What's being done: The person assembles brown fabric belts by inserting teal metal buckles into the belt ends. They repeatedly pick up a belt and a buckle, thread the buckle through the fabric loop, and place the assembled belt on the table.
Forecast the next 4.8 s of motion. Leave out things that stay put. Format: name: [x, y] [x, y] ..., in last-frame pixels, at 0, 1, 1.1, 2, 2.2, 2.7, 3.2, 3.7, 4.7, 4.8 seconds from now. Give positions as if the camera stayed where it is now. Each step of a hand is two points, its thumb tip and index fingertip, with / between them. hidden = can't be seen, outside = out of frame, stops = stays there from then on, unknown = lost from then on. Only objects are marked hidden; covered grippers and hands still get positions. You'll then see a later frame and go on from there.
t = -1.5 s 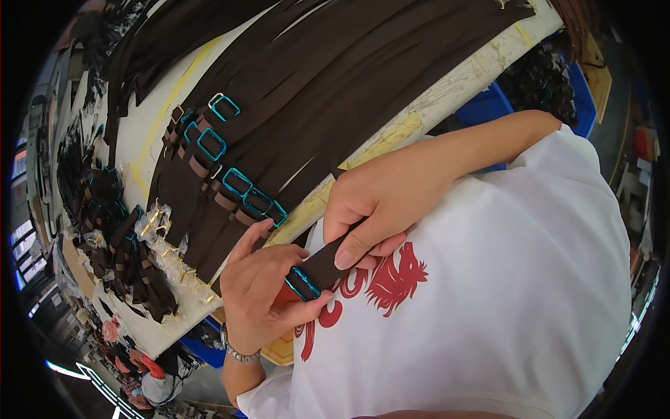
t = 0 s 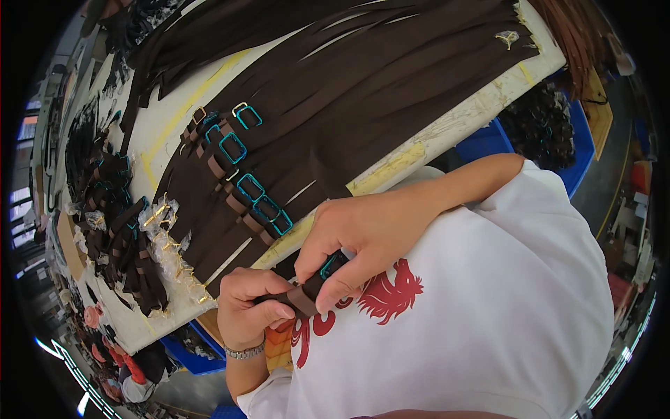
brown belt with teal buckle: [333, 266] [240, 144] [234, 149] stops
long brown fabric strap: hidden outside outside outside outside [131, 84] [176, 165] [302, 85] [272, 190] [262, 192]
left hand: [294, 304]/[288, 298] [166, 182]/[160, 196] [159, 190]/[154, 196] [229, 208]/[227, 205] [227, 211]/[225, 208] [110, 133]/[125, 89] [125, 251]/[130, 239] [174, 205]/[190, 192] [149, 238]/[144, 246] [155, 233]/[148, 240]
right hand: [325, 305]/[337, 293] outside outside outside outside [198, 44]/[222, 27] outside outside [242, 211]/[260, 233] [250, 203]/[262, 223]

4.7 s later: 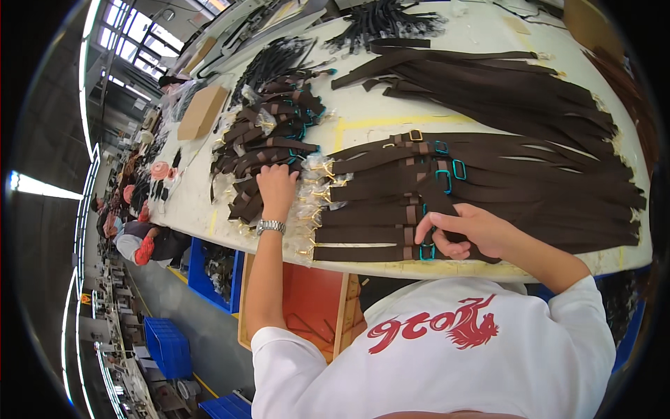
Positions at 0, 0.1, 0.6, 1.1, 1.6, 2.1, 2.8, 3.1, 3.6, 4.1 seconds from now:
long brown fabric strap: [508, 222] [511, 219] [519, 216] [514, 222] [523, 226] [525, 229] [532, 224] [533, 227] [530, 233] [515, 247]
short brown strap with gold buckle: hidden [276, 167] [267, 147] [386, 245] [390, 239] [394, 263] [429, 240] [418, 229] [423, 241] [420, 273]
left hand: [293, 174]/[283, 175] [299, 175]/[289, 175] [271, 161]/[261, 150] [381, 239]/[398, 250] [392, 237]/[400, 238] [389, 268]/[396, 270] [428, 250]/[442, 215] [425, 243]/[428, 208] [426, 256]/[434, 219] [424, 291]/[433, 253]
right hand: [431, 221]/[423, 243] [439, 221]/[430, 239] [442, 219]/[433, 236] [411, 225]/[406, 231] [417, 226]/[415, 231] [416, 252]/[420, 249] [442, 237]/[447, 238] [455, 219]/[446, 241] [452, 242]/[441, 273] [433, 281]/[437, 303]

